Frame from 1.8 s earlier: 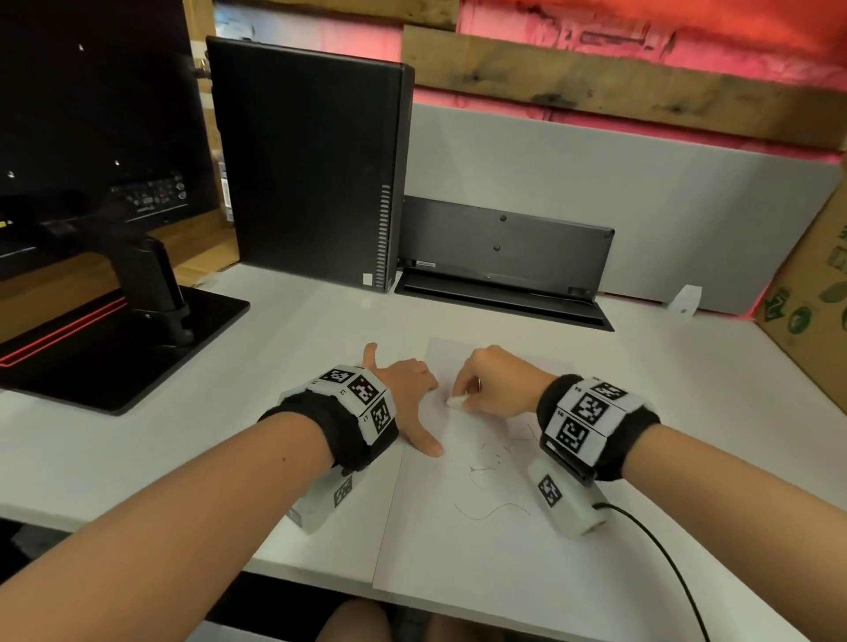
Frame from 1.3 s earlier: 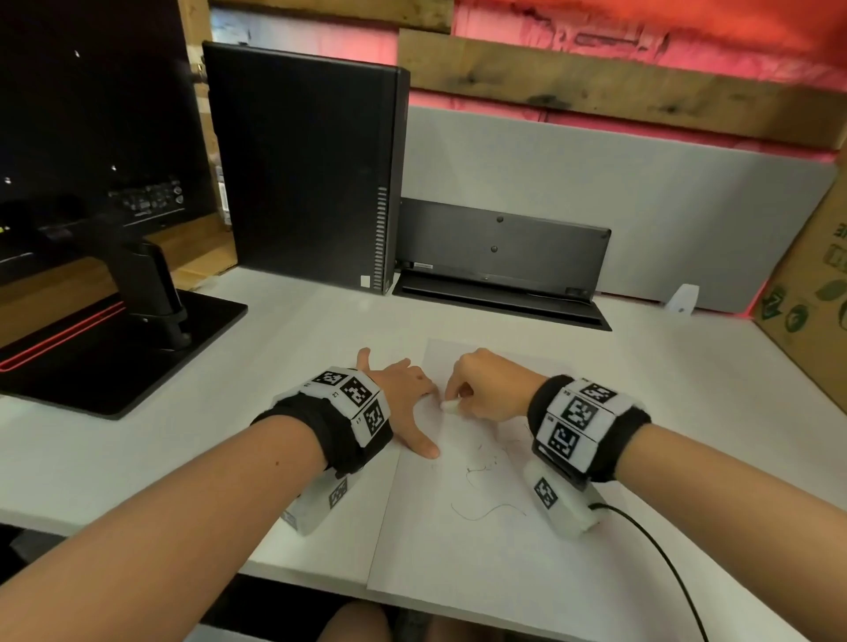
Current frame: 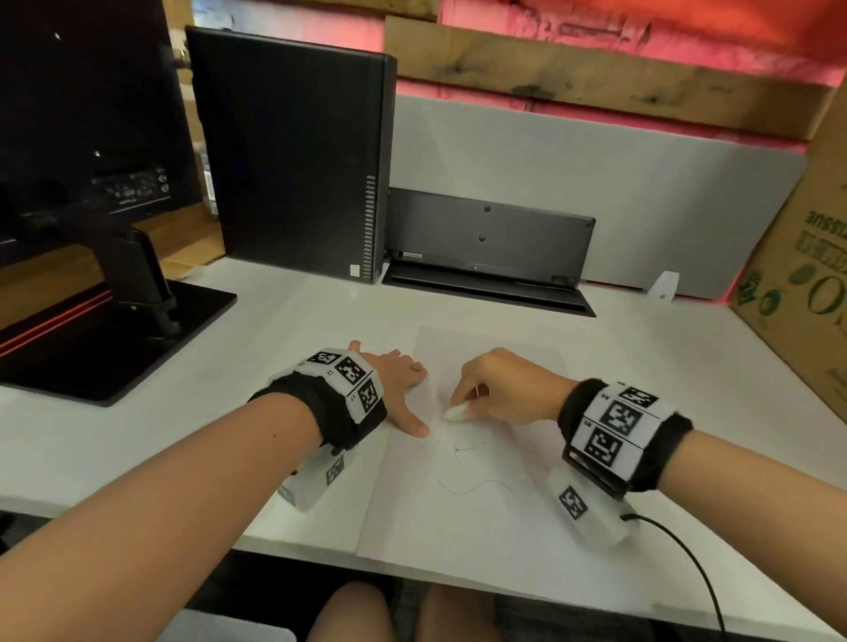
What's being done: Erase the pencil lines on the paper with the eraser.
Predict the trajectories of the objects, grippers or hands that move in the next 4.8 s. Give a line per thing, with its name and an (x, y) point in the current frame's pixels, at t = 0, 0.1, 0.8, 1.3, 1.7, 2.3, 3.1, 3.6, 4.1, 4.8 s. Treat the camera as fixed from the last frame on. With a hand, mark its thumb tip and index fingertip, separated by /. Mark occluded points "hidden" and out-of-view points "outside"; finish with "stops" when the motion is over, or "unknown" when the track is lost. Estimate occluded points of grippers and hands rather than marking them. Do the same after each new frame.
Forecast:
small white eraser: (457, 412) (450, 395) (456, 422) (443, 403) (438, 434) (436, 402) (442, 404) (431, 390) (417, 409) (420, 430)
white paper sheet with pencil lines: (486, 453) (486, 453) (490, 456) (485, 460) (485, 459) (484, 457) (467, 464) (465, 460) stops
left hand: (428, 431)/(423, 364) (428, 431)/(423, 364) (428, 429)/(426, 363) (411, 450)/(424, 382) (412, 449)/(423, 377) (411, 452)/(425, 380) (393, 430)/(417, 387) (401, 431)/(414, 386) (398, 433)/(416, 381) (398, 432)/(411, 378)
right hand: (447, 415)/(448, 411) (439, 397)/(441, 391) (447, 419)/(446, 420) (434, 402)/(436, 401) (428, 434)/(429, 436) (424, 408)/(422, 405) (432, 402)/(437, 407) (423, 391)/(426, 392) (408, 411)/(402, 413) (416, 428)/(413, 437)

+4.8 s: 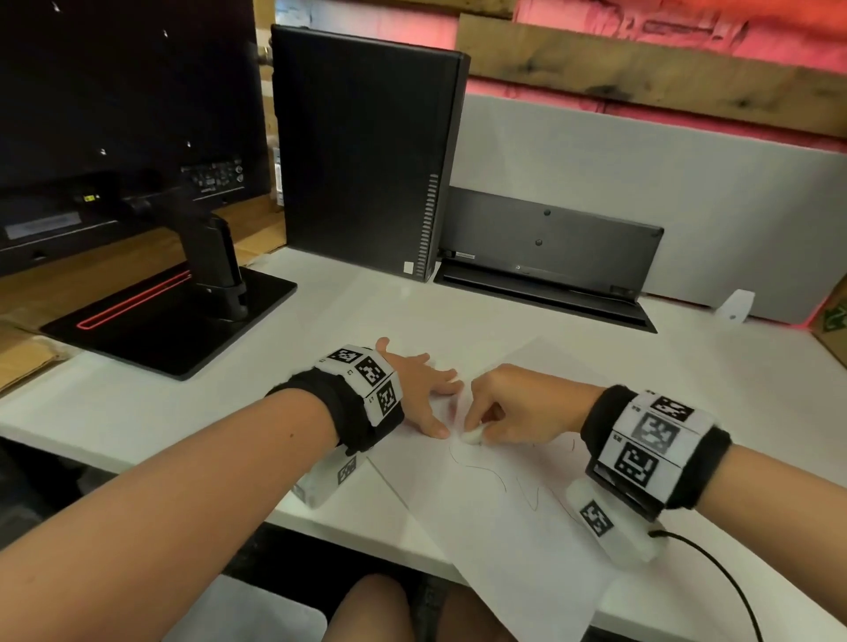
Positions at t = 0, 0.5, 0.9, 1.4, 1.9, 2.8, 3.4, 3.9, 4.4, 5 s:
small white eraser: (472, 434) (473, 413) (469, 413) (478, 404) (477, 431) (484, 406) (456, 402) (455, 392) (454, 411) (437, 391)
white paper sheet with pencil lines: (516, 466) (514, 466) (514, 465) (515, 468) (513, 468) (494, 480) stops
left hand: (448, 434)/(463, 380) (447, 447)/(465, 381) (446, 447)/(466, 381) (446, 446)/(465, 379) (445, 445)/(464, 379) (430, 414)/(433, 388) (434, 439)/(434, 387) (430, 436)/(436, 383) (430, 435)/(421, 382) (426, 447)/(418, 392)
right hand: (470, 432)/(464, 440) (462, 415)/(458, 415) (462, 412)/(455, 413) (473, 405)/(471, 410) (477, 430)/(486, 434) (479, 403)/(482, 407) (449, 404)/(451, 402) (448, 392)/(450, 389) (448, 410)/(446, 407) (429, 393)/(428, 390)

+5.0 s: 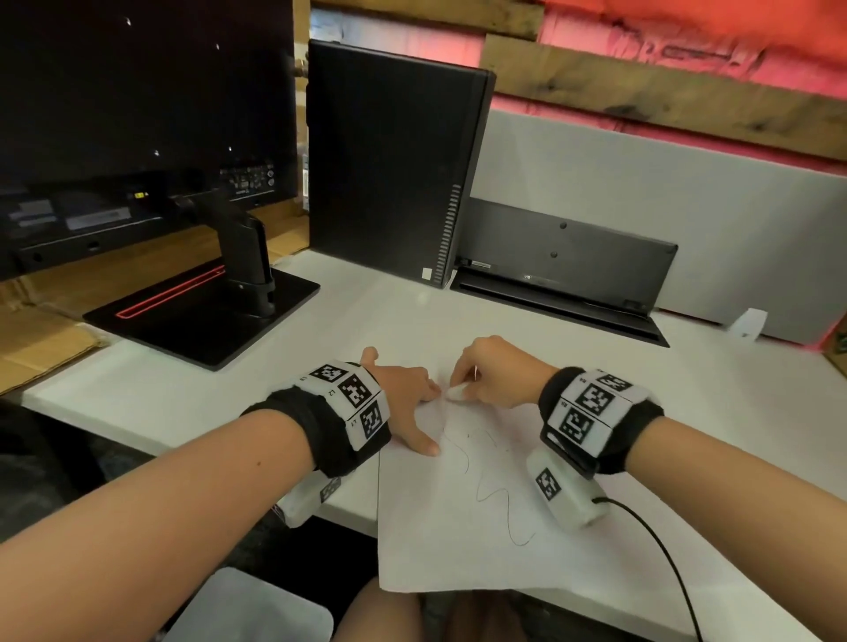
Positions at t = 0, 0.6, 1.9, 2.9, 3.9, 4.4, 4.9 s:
small white eraser: (457, 392) (457, 399) (465, 387) (458, 398) (456, 404) (453, 409) (461, 403)
right hand: (449, 393)/(447, 391) (449, 398)/(449, 400) (456, 389)/(459, 386) (447, 398)/(448, 398) (449, 401)/(445, 406) (446, 407)/(441, 410) (452, 400)/(456, 403)

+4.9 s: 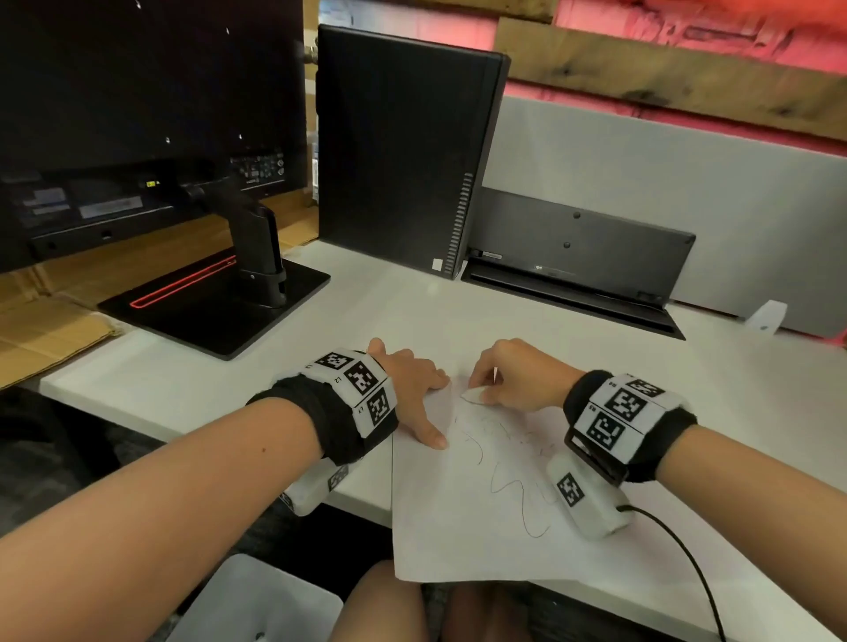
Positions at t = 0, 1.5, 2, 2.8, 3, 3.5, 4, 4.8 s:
small white eraser: (474, 394) (463, 395) (467, 384) (447, 389) (466, 426) (465, 423) (470, 430) (453, 405)
left hand: (453, 439)/(448, 375) (451, 439)/(440, 380) (451, 438)/(436, 380) (442, 438)/(430, 381) (442, 437)/(428, 376) (443, 437)/(426, 380) (442, 436)/(429, 378) (442, 437)/(428, 386)
right hand: (464, 391)/(468, 394) (451, 395)/(453, 395) (457, 381)/(460, 382) (438, 391)/(436, 389) (461, 427)/(453, 425) (457, 428)/(451, 426) (463, 432)/(456, 427) (443, 406)/(441, 405)

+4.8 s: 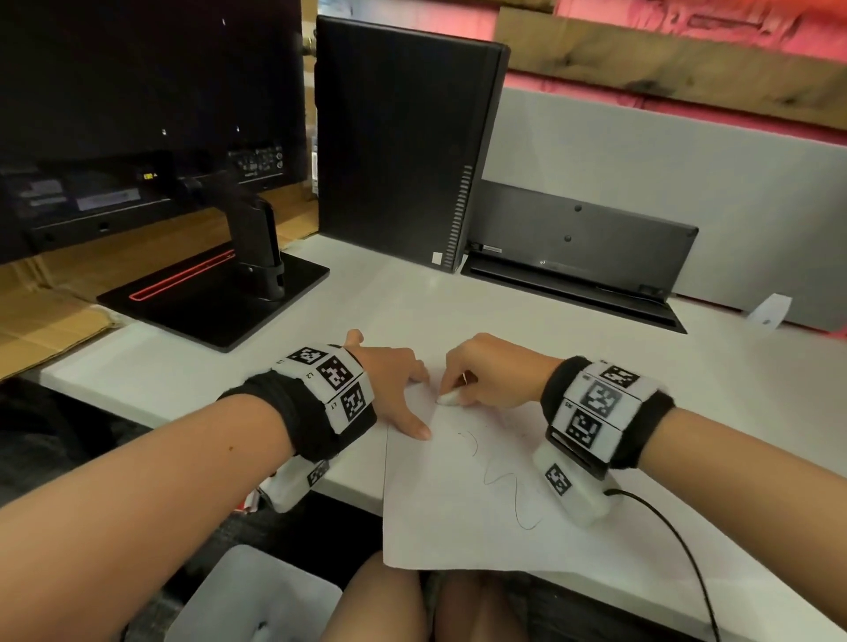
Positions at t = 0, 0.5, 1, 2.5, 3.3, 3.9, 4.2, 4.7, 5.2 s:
small white eraser: (450, 397) (453, 392) (462, 387) (449, 394) (479, 430) (460, 387) (474, 422) (483, 431) (493, 396)
left hand: (438, 429)/(426, 378) (443, 432)/(429, 379) (443, 431)/(424, 383) (441, 430)/(433, 376) (443, 429)/(427, 376) (442, 428)/(429, 372) (442, 429)/(428, 371) (441, 427)/(429, 367) (448, 430)/(463, 371)
right hand: (440, 398)/(439, 397) (443, 393)/(442, 392) (454, 388)/(456, 386) (440, 398)/(435, 395) (466, 432)/(459, 430) (448, 390)/(445, 387) (472, 424)/(459, 424) (476, 433)/(468, 432) (484, 391)/(480, 392)

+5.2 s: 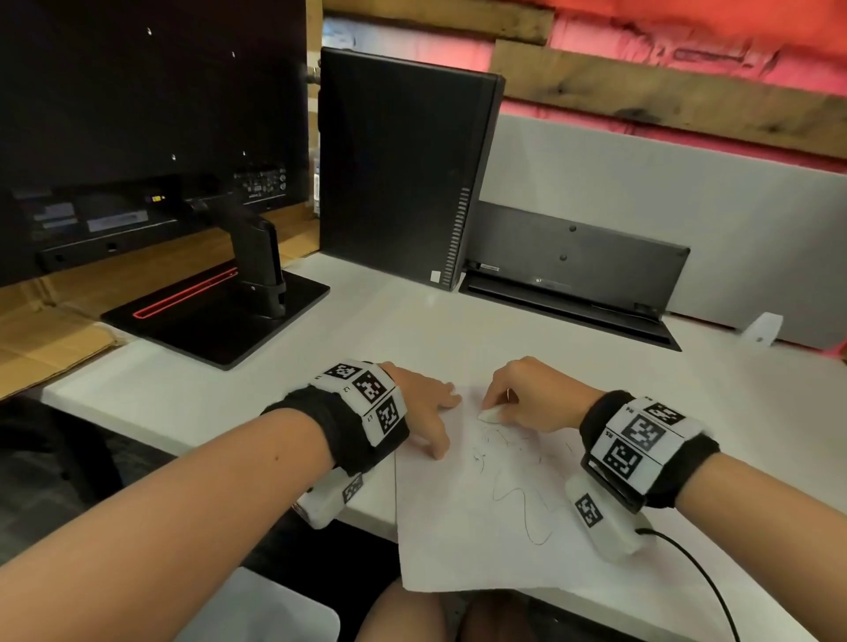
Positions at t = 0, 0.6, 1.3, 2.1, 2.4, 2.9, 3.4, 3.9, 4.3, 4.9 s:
small white eraser: (491, 414) (485, 405) (483, 429) (482, 410) (502, 441) (505, 439) (503, 441) (502, 442) (495, 432) (506, 442)
left hand: (447, 449)/(461, 390) (466, 457)/(466, 385) stops
right hand: (482, 409)/(478, 410) (480, 406)/(480, 412) (486, 428)/(479, 434) (474, 413)/(468, 409) (495, 442)/(487, 439) (496, 442)/(492, 439) (496, 443)/(492, 440) (501, 446)/(490, 441) (489, 433)/(484, 432) (498, 444)/(493, 442)

